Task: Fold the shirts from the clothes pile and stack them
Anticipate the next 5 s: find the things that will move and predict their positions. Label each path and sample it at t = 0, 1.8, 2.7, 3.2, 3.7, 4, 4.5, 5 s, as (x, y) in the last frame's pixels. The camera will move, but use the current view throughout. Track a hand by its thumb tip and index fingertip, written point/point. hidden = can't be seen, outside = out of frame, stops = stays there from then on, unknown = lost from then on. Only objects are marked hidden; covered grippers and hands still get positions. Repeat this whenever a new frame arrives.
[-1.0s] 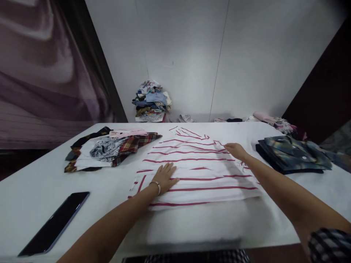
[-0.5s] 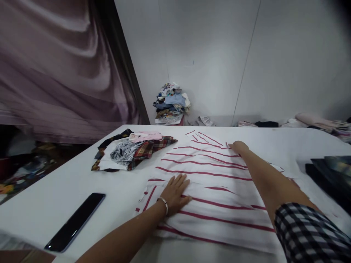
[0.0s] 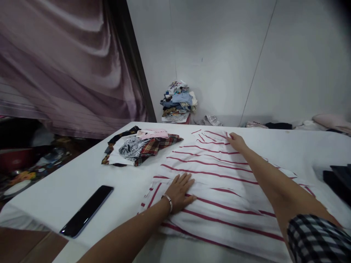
white shirt with red stripes: (217, 186) (212, 200) (235, 195) (231, 203) (231, 206) (233, 207) (227, 206) (225, 206)
left hand: (196, 199)/(195, 181) (190, 186)/(190, 180) (194, 147)/(195, 147) (183, 173)/(185, 176) (184, 184)/(185, 180) (178, 161)/(174, 162) (170, 157)/(168, 158) (216, 191)/(212, 165)
right hand: (228, 139)/(226, 140) (242, 144)/(235, 147) (328, 127)/(314, 125) (338, 139)/(326, 133) (337, 152)/(320, 140) (324, 159)/(311, 151) (320, 159)/(304, 150) unknown

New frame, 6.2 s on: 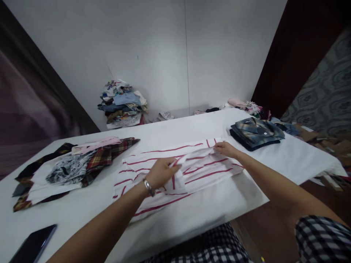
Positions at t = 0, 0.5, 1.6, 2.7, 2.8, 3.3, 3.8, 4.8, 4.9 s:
left hand: (181, 164)/(176, 170) (158, 156)/(154, 159) (129, 164)/(130, 166) (134, 170)/(131, 170) (134, 170)/(131, 169) (132, 164)/(128, 165) (157, 174)/(155, 167) (144, 188)/(149, 180) (144, 187)/(149, 180)
right hand: (213, 148)/(214, 151) (209, 144)/(210, 143) (210, 141)/(211, 141) (196, 158)/(194, 155) (194, 162)/(191, 159) (189, 166)/(184, 164) (182, 153)/(185, 156) (193, 174)/(185, 169) (193, 175)/(186, 166)

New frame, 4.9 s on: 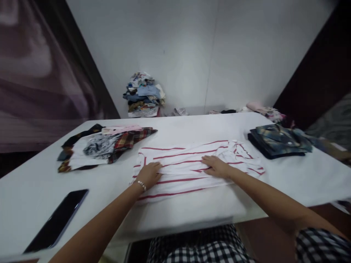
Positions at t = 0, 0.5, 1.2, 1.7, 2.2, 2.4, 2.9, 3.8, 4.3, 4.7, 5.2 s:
white shirt with red stripes: (195, 169) (194, 167) (194, 168) (195, 167) (196, 168) (196, 167) (192, 164) (196, 163) (193, 162) stops
left hand: (160, 173)/(164, 167) (154, 165)/(162, 160) (168, 174)/(166, 167) (165, 174)/(166, 173) (163, 182)/(165, 181) (163, 174)/(162, 174) (162, 164)/(158, 165) (158, 160)/(158, 154) (166, 170)/(163, 160) stops
right hand: (207, 171)/(200, 161) (213, 159)/(209, 152) (222, 171)/(215, 165) (226, 181)/(217, 178) (223, 179)/(223, 181) (226, 171)/(224, 173) (214, 158)/(213, 155) (214, 157)/(212, 157) (240, 166)/(238, 159) (259, 164)/(257, 160) (258, 161)/(251, 157)

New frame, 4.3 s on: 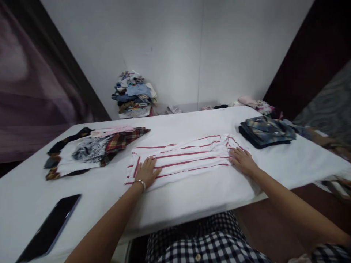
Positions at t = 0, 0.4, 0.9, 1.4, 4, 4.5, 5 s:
white shirt with red stripes: (186, 159) (186, 158) (185, 158) (187, 158) hidden (210, 157) (206, 155)
right hand: (231, 158)/(229, 152) (249, 155)/(247, 151) (248, 152)/(242, 148) (219, 145)/(216, 144) (151, 167)/(151, 158) (182, 145)/(171, 151) unknown

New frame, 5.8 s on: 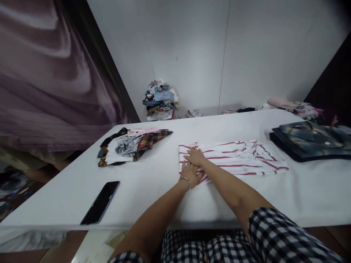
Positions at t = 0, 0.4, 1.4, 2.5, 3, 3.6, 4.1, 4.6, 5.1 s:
white shirt with red stripes: (230, 159) (230, 159) (235, 160) (242, 158) (243, 157) (247, 158) (243, 160) (231, 133) (210, 161)
left hand: (203, 172)/(200, 160) (193, 162)/(193, 157) (196, 147)/(191, 145) (211, 153)/(206, 152) (217, 153)/(214, 154) (221, 159)/(220, 157) (221, 167)/(220, 164) (213, 134)/(212, 131) (212, 182)/(214, 184)
right hand: (184, 156)/(187, 151) (193, 156)/(193, 151) (211, 151)/(204, 150) unknown

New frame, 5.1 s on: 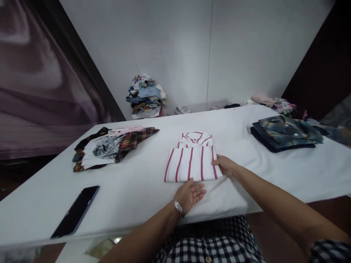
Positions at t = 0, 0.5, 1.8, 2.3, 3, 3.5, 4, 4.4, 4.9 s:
white shirt with red stripes: (194, 158) (193, 159) (194, 115) (194, 159) stops
right hand: (211, 164)/(207, 156) (210, 152)/(214, 154) (213, 122)/(212, 119) (220, 170)/(213, 163) (212, 153)/(210, 153) (209, 156)/(209, 150) (194, 158)/(194, 150) (194, 159)/(194, 151) (209, 153)/(209, 149)

